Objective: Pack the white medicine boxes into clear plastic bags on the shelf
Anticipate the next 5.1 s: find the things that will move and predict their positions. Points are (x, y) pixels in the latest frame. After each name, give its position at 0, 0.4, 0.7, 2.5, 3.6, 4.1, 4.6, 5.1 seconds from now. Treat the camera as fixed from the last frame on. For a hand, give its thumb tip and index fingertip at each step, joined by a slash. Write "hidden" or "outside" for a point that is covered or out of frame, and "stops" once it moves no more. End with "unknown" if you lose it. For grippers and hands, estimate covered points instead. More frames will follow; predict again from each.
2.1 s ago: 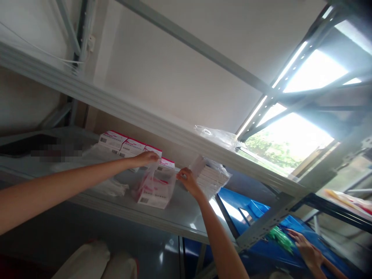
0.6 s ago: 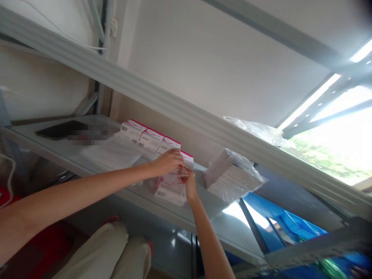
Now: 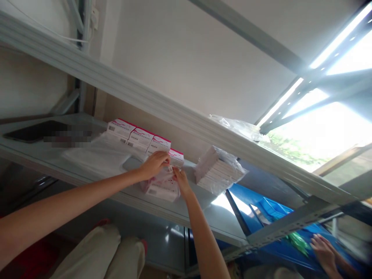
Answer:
clear plastic bag packed with medicine boxes: (163, 186) (164, 186) (162, 186) (165, 184) (215, 198) stops
left hand: (170, 164)/(170, 164) (171, 173)/(170, 173) (168, 167)/(168, 170) (155, 196)/(156, 182) (203, 200)/(203, 192) (202, 201)/(202, 190) (176, 208)/(183, 192) (151, 174)/(157, 172)
right hand: (174, 165)/(173, 171) (175, 171)/(175, 177) (173, 172)/(169, 173) (170, 199)/(172, 194) (219, 210)/(219, 206) (220, 209)/(224, 204) (177, 208)/(183, 193) (150, 175)/(150, 163)

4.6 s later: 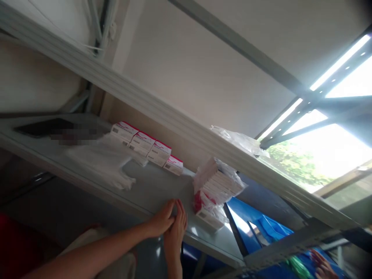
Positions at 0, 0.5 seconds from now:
left hand: (171, 218)/(179, 202) (148, 180)/(154, 178)
right hand: (172, 218)/(179, 203) (147, 181)/(148, 168)

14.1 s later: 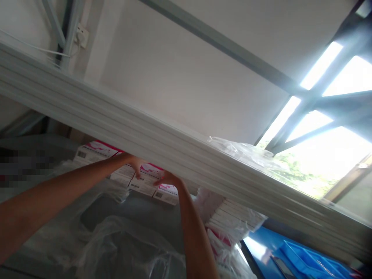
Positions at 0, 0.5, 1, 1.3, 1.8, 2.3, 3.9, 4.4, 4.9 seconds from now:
white and pink medicine boxes: hidden hidden hidden outside (134, 259) (132, 274) stops
clear plastic bag: (131, 250) (131, 250) (131, 250) (131, 250) (131, 250) (136, 249) (136, 244) (144, 233) (142, 227)

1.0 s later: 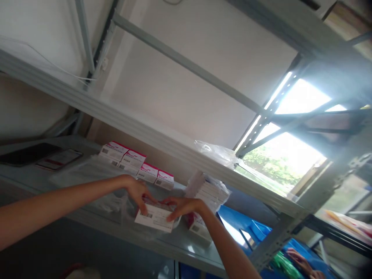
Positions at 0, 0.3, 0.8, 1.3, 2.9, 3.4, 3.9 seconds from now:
white and pink medicine boxes: (156, 215) (153, 207) (152, 197) (151, 202) stops
clear plastic bag: (145, 226) (145, 226) (145, 226) (146, 209) (149, 198) stops
left hand: (144, 215)/(155, 203) (142, 209)/(154, 195) (141, 205)/(152, 190) unknown
right hand: (167, 221)/(162, 202) (164, 215)/(160, 194) (159, 210)/(159, 188) (170, 208)/(168, 207) (171, 172)/(166, 179) (180, 214)/(187, 205) unknown

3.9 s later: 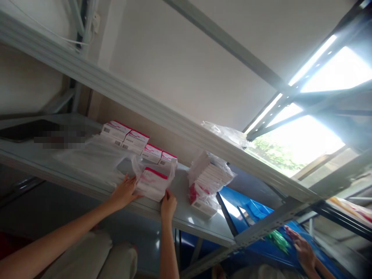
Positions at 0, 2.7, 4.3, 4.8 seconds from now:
left hand: (143, 194)/(143, 180) (147, 176)/(137, 161) unknown

